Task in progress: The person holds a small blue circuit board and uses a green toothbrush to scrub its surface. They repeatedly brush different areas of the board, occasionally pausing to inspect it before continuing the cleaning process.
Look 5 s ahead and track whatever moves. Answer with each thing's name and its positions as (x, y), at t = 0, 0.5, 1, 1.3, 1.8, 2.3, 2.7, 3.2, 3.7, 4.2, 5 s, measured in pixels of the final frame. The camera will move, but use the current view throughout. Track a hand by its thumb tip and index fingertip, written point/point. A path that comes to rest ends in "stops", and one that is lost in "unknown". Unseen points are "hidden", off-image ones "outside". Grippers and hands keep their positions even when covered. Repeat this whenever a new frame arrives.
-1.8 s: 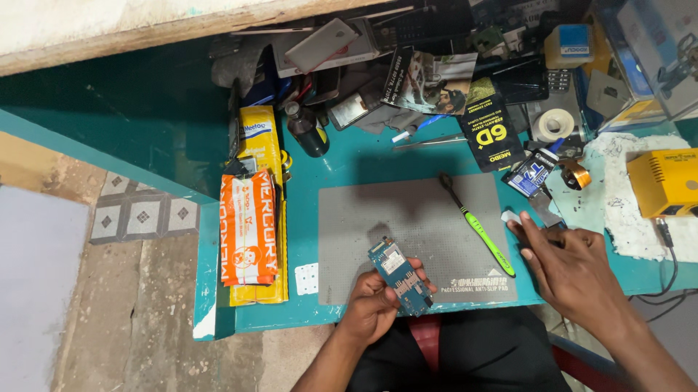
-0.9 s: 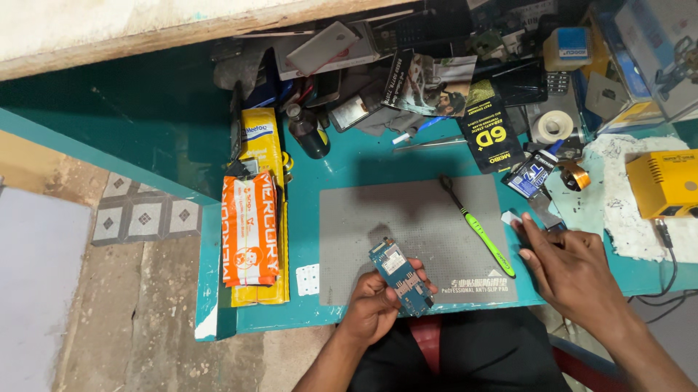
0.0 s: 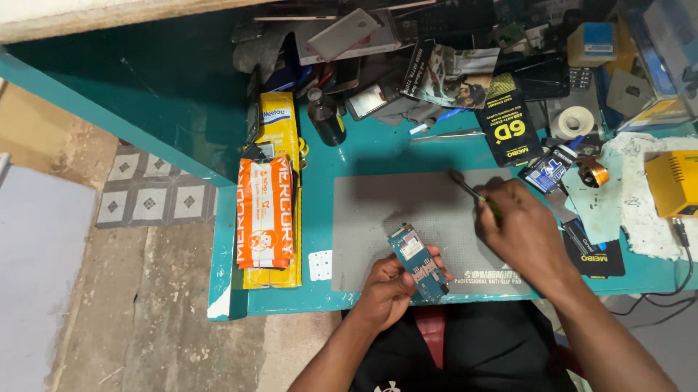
green and black toothbrush: (487, 204) (499, 262) (497, 278) (504, 287) (487, 282) (507, 268) (513, 254) (507, 263) (505, 260) (508, 257) (509, 255)
right hand: (483, 207)/(483, 194) (502, 262)/(485, 242) (484, 277)/(473, 254) (482, 282)/(473, 258) (482, 291)/(469, 267) (493, 286)/(473, 270) (489, 282)/(475, 266) (480, 295)/(470, 278) (487, 288)/(470, 274) (486, 285)/(470, 269) (489, 285)/(474, 268)

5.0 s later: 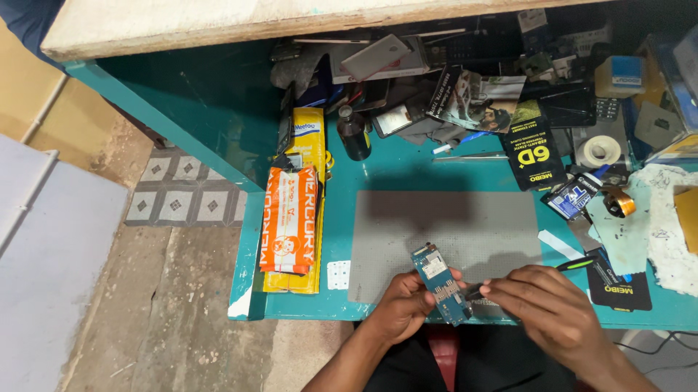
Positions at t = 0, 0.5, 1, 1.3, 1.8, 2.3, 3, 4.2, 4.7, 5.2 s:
green and black toothbrush: (529, 277) (528, 281) (526, 285) (539, 291) (531, 286) (528, 279) (537, 277) (522, 279) (525, 280) (523, 286)
right hand: (508, 306)/(493, 287) (505, 306)/(490, 288) (495, 313)/(484, 293) (516, 308)/(494, 289) (516, 295)/(488, 279) (507, 294)/(482, 286) (509, 292)/(489, 283) (500, 297)/(483, 291) (501, 295)/(485, 286) (508, 306)/(479, 292)

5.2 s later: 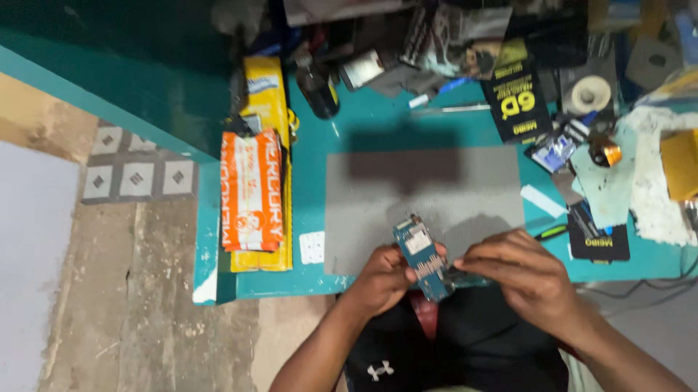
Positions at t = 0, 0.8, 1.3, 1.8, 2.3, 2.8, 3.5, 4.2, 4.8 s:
green and black toothbrush: (507, 250) (504, 257) (497, 265) (494, 264) (494, 259) (491, 255) (498, 263) stops
left hand: (415, 273)/(436, 251) (410, 273)/(434, 253) (410, 268)/(430, 250) (408, 267)/(431, 249) (406, 268)/(428, 249) (401, 263)/(426, 246) (408, 269)/(431, 250) stops
right hand: (491, 271)/(462, 260) (482, 276)/(457, 266) (482, 285)/(451, 270) (481, 283)/(453, 270) (480, 276)/(454, 263) (482, 273)/(453, 258) (484, 281)/(454, 264) (479, 284)/(450, 270) (482, 282)/(454, 266)

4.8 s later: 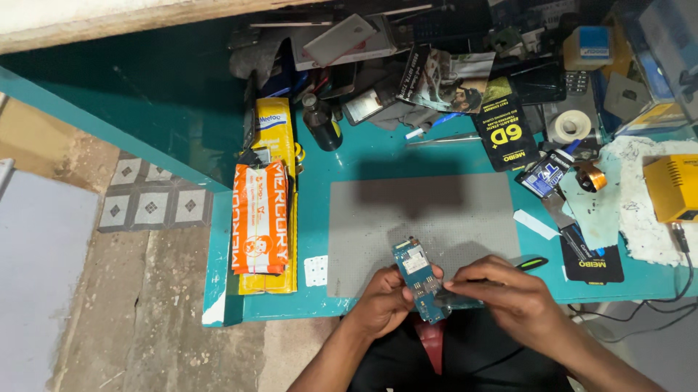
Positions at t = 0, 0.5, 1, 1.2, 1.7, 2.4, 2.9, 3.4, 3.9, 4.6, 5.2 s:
green and black toothbrush: (491, 280) (496, 277) (492, 281) (496, 275) (488, 283) (488, 281) (492, 278) (499, 267) (501, 276) (495, 281) (493, 282)
right hand: (480, 299)/(452, 283) (483, 297)/(455, 279) (482, 302)/(451, 282) (485, 294)/(456, 276) (476, 302)/(448, 284) (478, 298)/(450, 280) (478, 295)/(452, 275) (484, 289)/(460, 269) (479, 302)/(461, 279) (481, 300)/(456, 282) (475, 299)/(456, 282)

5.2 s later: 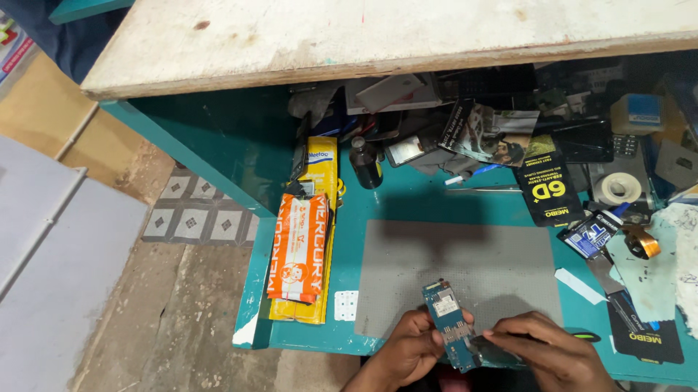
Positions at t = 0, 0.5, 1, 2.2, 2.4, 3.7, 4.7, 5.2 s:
small blue circuit board: (450, 326) (453, 329) (447, 325) (446, 315) stops
green and black toothbrush: (532, 339) (526, 344) (539, 344) (527, 326) (520, 323) (527, 324) (526, 341) (525, 339)
left hand: (441, 333)/(462, 318) (443, 333)/(463, 319) (441, 331)/(459, 317) (433, 324)/(459, 309) stops
right hand: (511, 354)/(492, 333) (505, 358)/(487, 336) (517, 358)/(493, 335) (501, 345)/(494, 331) (502, 348)/(491, 335) (507, 344)/(492, 328) (497, 351)/(487, 334) (498, 357)/(487, 333)

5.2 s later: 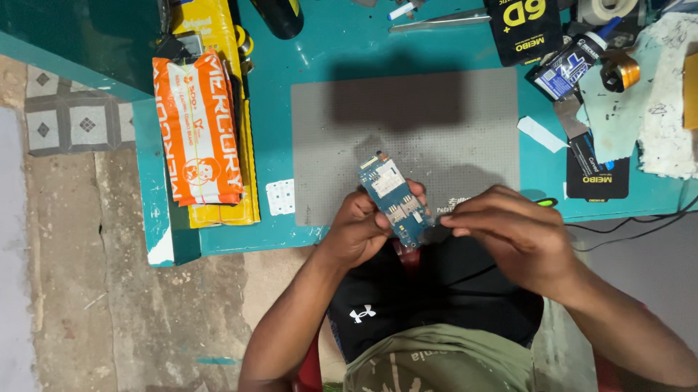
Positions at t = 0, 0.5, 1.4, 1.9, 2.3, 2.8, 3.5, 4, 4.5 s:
small blue circuit board: (396, 200) (403, 204) (414, 210) (415, 210) (416, 211) (418, 207) (417, 208) (415, 205) (427, 213)
green and black toothbrush: (491, 216) (510, 196) (489, 200) (496, 197) (502, 195) (510, 193) (503, 195) (511, 185) (514, 187)
left hand: (387, 218)/(411, 192) (390, 219)/(416, 195) (408, 225)/(428, 209) (409, 227)/(428, 211) (409, 228)/(429, 209) (408, 225)/(430, 209) (406, 224)/(430, 203) (403, 222)/(428, 203) (419, 233)/(436, 219)
right hand: (460, 238)/(447, 217) (493, 209)/(469, 203) (464, 229)/(446, 215) (476, 221)/(447, 207) (487, 217)/(451, 205) (487, 206)/(462, 194) (486, 206)/(461, 196) (493, 204)/(464, 190) (489, 206)/(464, 199)

